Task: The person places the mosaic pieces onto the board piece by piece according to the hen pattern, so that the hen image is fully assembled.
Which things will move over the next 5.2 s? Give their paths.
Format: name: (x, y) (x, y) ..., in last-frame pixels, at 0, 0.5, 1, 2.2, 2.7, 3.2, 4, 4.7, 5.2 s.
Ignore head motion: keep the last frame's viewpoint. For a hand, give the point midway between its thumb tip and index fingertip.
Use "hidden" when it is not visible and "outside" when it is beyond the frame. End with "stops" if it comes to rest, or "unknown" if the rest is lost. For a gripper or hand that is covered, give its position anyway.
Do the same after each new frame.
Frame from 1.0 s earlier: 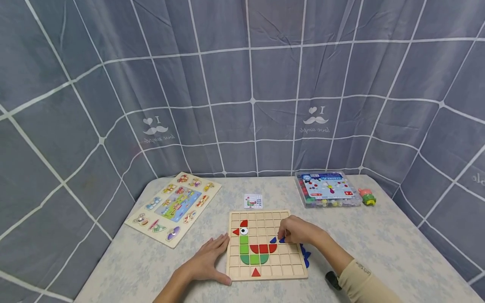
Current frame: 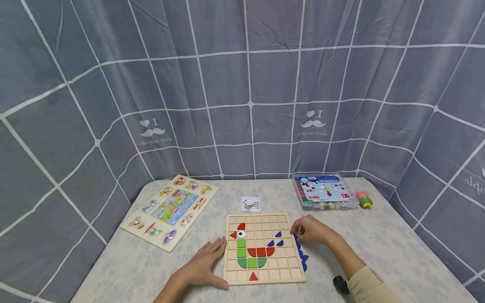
blue semicircle mosaic piece: (297, 237) (300, 239) (301, 238) (301, 237) (298, 238) (288, 245) (282, 252) stops
right hand: (292, 240) (298, 241) (299, 242) (299, 241) (296, 241) (286, 248) (279, 256) (280, 254) (306, 260)

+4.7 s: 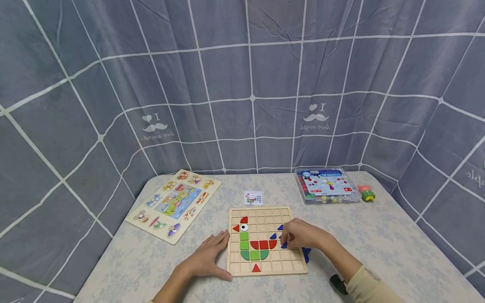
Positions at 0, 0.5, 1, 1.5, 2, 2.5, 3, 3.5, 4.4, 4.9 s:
blue semicircle mosaic piece: (308, 251) (308, 252) (306, 252) (308, 249) (302, 233) (287, 226) stops
right hand: (282, 247) (308, 253) (306, 254) (308, 253) (301, 238) (285, 229) (284, 231) (295, 235) (300, 241) (302, 243)

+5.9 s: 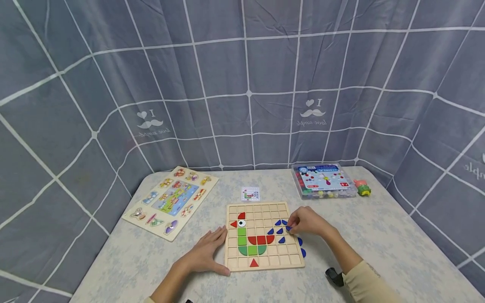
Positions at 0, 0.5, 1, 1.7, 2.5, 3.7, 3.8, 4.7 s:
blue semicircle mosaic piece: (300, 242) (300, 242) (300, 242) (300, 242) (302, 241) (303, 238) (301, 238) (289, 239)
right hand: (288, 232) (286, 234) (286, 234) (296, 238) (301, 240) (302, 243) (300, 242) (288, 243)

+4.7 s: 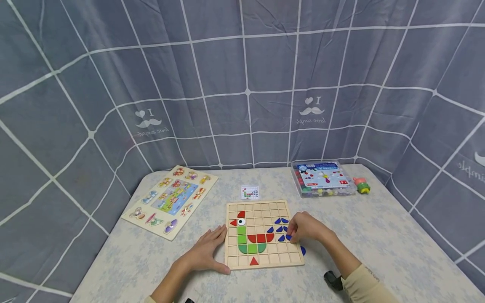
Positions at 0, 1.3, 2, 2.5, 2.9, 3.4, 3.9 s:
blue semicircle mosaic piece: (303, 251) (303, 251) (305, 249) (306, 252) (307, 252) (302, 245) (292, 247)
right hand: (288, 241) (301, 252) (305, 253) (303, 255) (307, 257) (303, 250) (292, 251)

